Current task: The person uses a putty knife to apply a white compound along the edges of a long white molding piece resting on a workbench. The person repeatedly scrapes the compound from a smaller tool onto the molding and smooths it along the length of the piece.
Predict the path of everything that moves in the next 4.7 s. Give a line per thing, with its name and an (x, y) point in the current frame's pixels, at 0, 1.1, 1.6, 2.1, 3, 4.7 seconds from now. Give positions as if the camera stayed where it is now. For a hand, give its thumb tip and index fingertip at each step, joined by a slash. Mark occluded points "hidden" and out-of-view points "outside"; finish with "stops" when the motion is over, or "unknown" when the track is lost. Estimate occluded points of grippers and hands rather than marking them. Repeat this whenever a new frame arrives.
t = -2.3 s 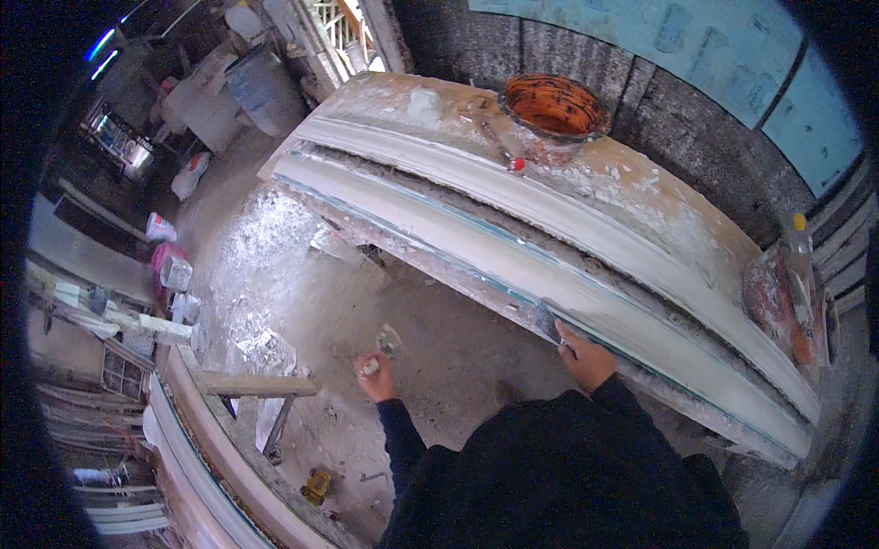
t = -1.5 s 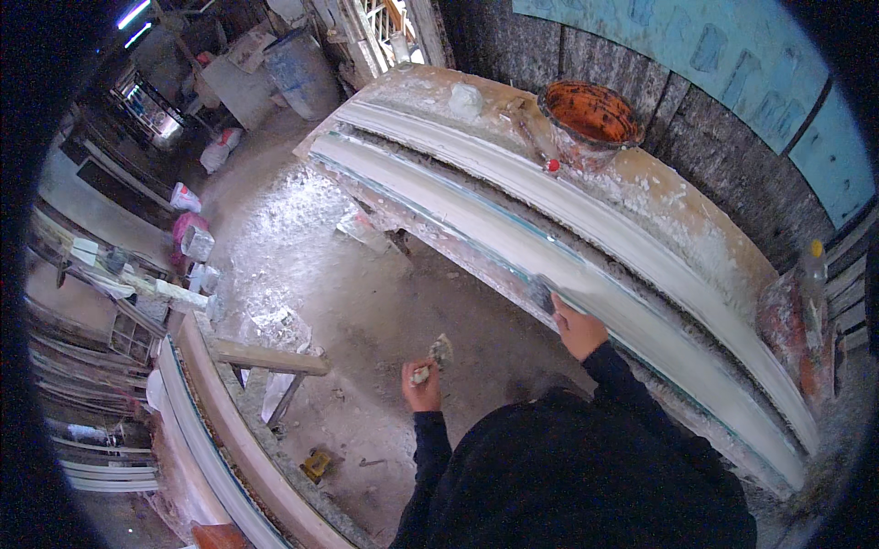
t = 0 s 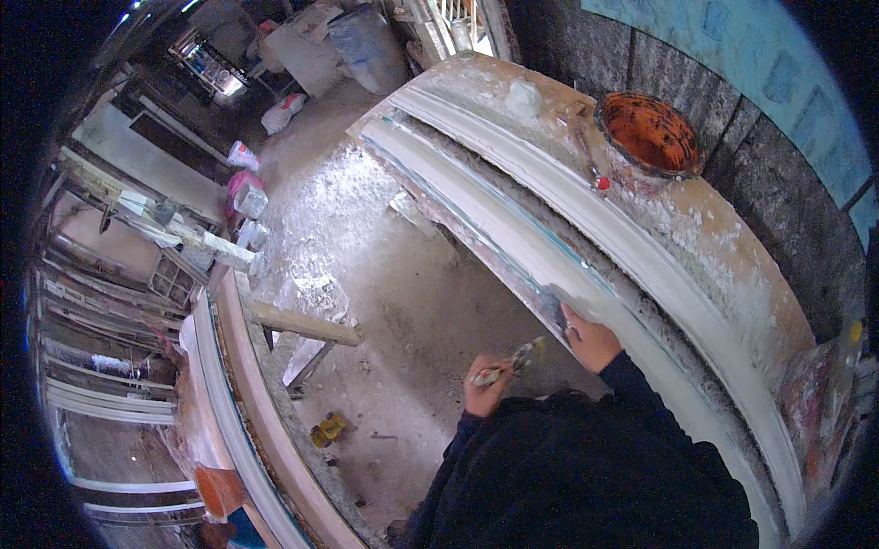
metal putty knife: (555, 312) (549, 302) (528, 268) (514, 267) (490, 250) (627, 320)
plaster-caked paintbrush: (511, 364) (457, 289) (445, 287) (440, 283) (424, 286) (555, 318)
left hand: (503, 376)/(500, 372) (452, 295)/(451, 289) (439, 294)/(438, 287) (435, 289)/(433, 282) (420, 291)/(417, 286) (537, 308)/(542, 302)
right hand: (567, 332)/(565, 303) (553, 326)/(560, 301) (534, 294)/(541, 269) (521, 291)/(525, 268) (497, 268)/(498, 245) (616, 346)/(640, 329)

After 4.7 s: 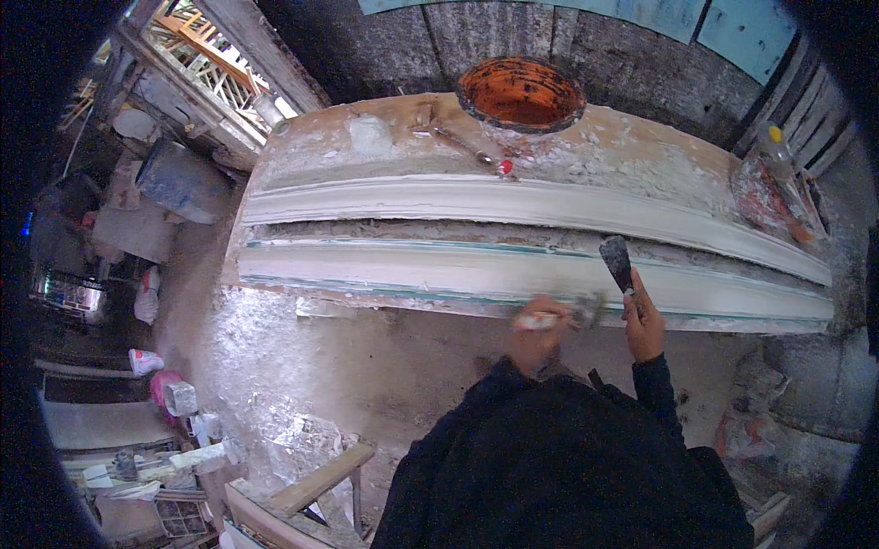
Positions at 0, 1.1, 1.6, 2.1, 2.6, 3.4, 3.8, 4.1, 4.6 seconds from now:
metal putty knife: (621, 270) (571, 304) (438, 306) (360, 301) (363, 300) (295, 289) (370, 260) (384, 279) (381, 299)
plaster-caked paintbrush: (566, 316) (434, 314) (263, 331) (300, 352) (329, 344) (333, 346) (355, 305) (271, 305) (276, 361)
left hand: (544, 319)/(544, 312) (429, 320)/(422, 320) (269, 335)/(266, 332) (301, 357)/(295, 356) (331, 350)/(325, 348) (337, 350)/(331, 347) (354, 308)/(348, 308) (272, 311)/(267, 309) (272, 362)/(270, 366)
right hand: (627, 297)/(635, 269) (595, 320)/(589, 299) (460, 320)/(453, 295) (379, 316)/(373, 294) (384, 316)/(378, 296) (312, 296)/(303, 278) (385, 279)/(384, 252) (403, 303)/(399, 276) (395, 316)/(391, 293)

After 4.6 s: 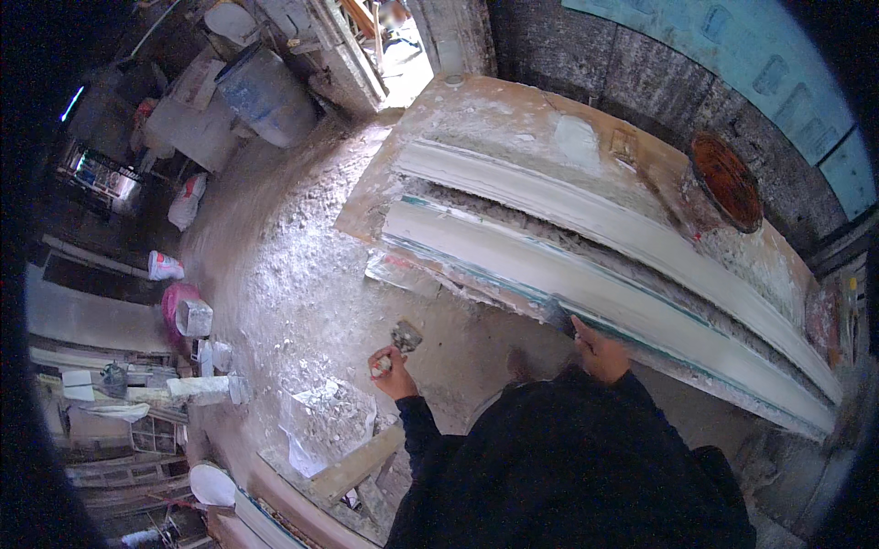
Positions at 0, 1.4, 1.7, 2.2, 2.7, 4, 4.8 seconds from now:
metal putty knife: (564, 320) (519, 297) (466, 255) (453, 266) (412, 251) (433, 260) (474, 278)
plaster-caked paintbrush: (397, 347) (438, 362) (427, 363) (420, 368) (415, 388) (439, 374) (436, 360)
left hand: (391, 347)/(387, 351) (438, 364)/(431, 366) (424, 368)/(419, 370) (419, 373)/(413, 374) (413, 391)/(408, 394) (438, 376)/(432, 378) (433, 365)/(426, 366)
right hand: (578, 343)/(576, 317) (536, 313)/(529, 287) (483, 276)/(475, 251) (473, 284)/(461, 260) (430, 265)/(420, 245) (453, 274)/(444, 254) (494, 295)/(481, 275)

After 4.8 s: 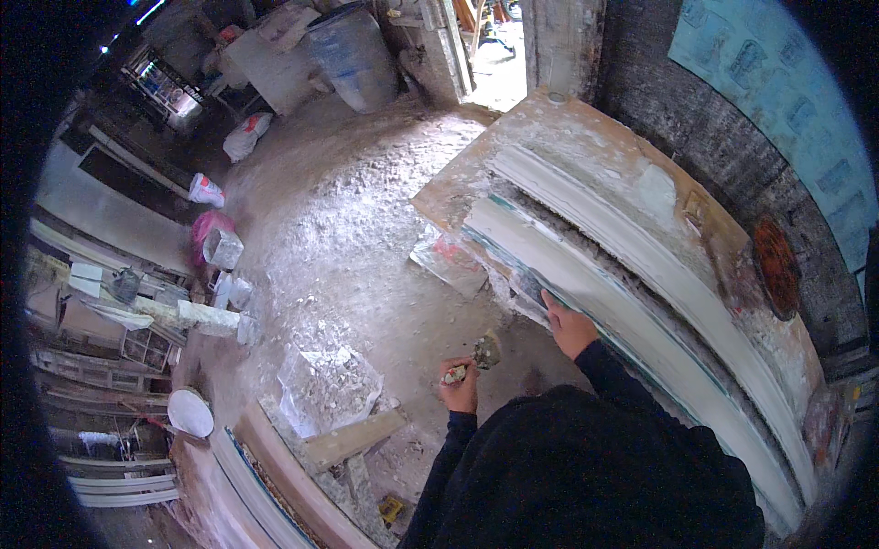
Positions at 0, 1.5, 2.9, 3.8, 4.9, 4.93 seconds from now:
metal putty knife: (536, 292) (640, 328) (639, 386) outside outside outside
plaster-caked paintbrush: (475, 361) (531, 293) (587, 320) (747, 477) (788, 519) (788, 521)
left hand: (471, 365)/(465, 364) (519, 306)/(520, 304) (581, 323)/(577, 320) (745, 476)/(747, 476) (786, 522)/(788, 521) (787, 522)/(789, 521)
right hand: (550, 314)/(543, 292) (644, 358)/(652, 332) (645, 412)/(650, 403) outside outside outside

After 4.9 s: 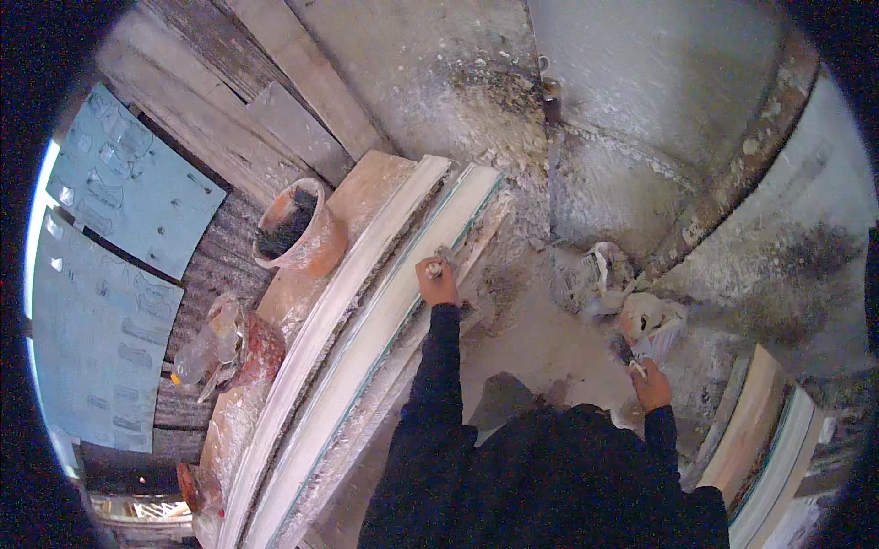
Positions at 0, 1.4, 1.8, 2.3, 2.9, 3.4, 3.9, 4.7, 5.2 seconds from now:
metal putty knife: (628, 355) (516, 167) (514, 167) (515, 168) (499, 191) (483, 210) (473, 222) (479, 201) (511, 172)
plaster-caked paintbrush: (439, 262) (403, 286) (423, 286) (443, 283) (455, 280) (451, 275) (449, 296) (456, 323) (454, 312)
left hand: (442, 263)/(438, 262) (402, 291)/(397, 294) (421, 293)/(415, 299) (441, 288)/(435, 293) (452, 288)/(448, 294) (451, 282)/(446, 289) (448, 304)/(443, 311) (456, 329)/(451, 336) (453, 319)/(449, 326)
right hand: (631, 371)/(639, 362) (530, 157)/(523, 156) (528, 154)/(521, 153) (525, 160)/(522, 159) (514, 177)/(507, 176) (500, 196)/(494, 194) (488, 208)/(484, 206) (493, 188)/(488, 189) (519, 162)/(516, 159)

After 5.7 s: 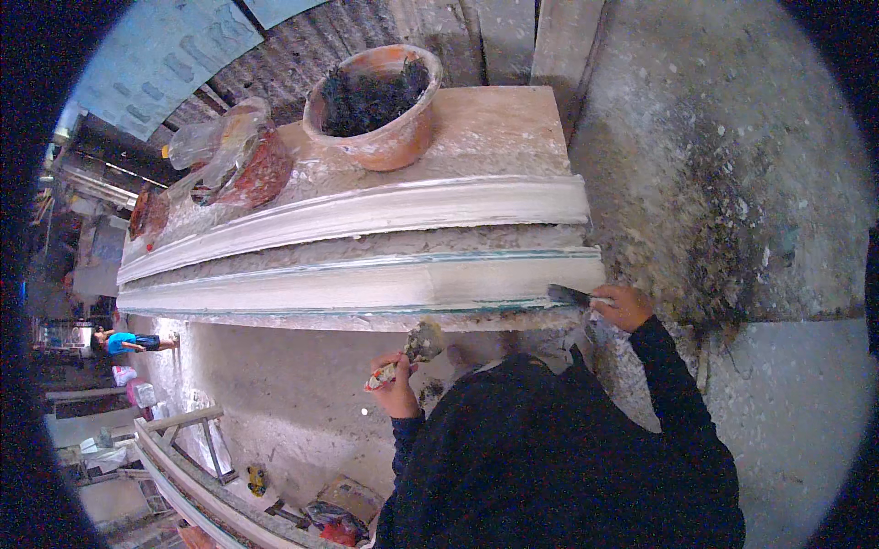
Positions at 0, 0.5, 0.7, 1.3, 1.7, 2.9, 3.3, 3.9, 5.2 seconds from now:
metal putty knife: (575, 298) (554, 296) (512, 294) (457, 297) (448, 297) (611, 306) (608, 306) (563, 303) (520, 307)
plaster-caked paintbrush: (411, 353) (409, 359) (406, 363) (389, 378) (382, 381) (396, 360) (412, 349) (419, 361) (423, 364)
left hand: (403, 358)/(393, 357) (400, 365)/(394, 365) (398, 370)/(391, 370) (383, 384)/(377, 384) (377, 387)/(372, 389) (390, 368)/(380, 367) (402, 359)/(393, 360) (410, 368)/(403, 368) (417, 370)/(408, 370)
right hand: (593, 306)/(596, 295) (567, 304)/(571, 295) (532, 303)/(535, 293) (479, 304)/(484, 294) (466, 306)/(471, 295) (625, 321)/(617, 302) (626, 315)/(622, 304) (590, 312)/(582, 304) (545, 311)/(539, 301)

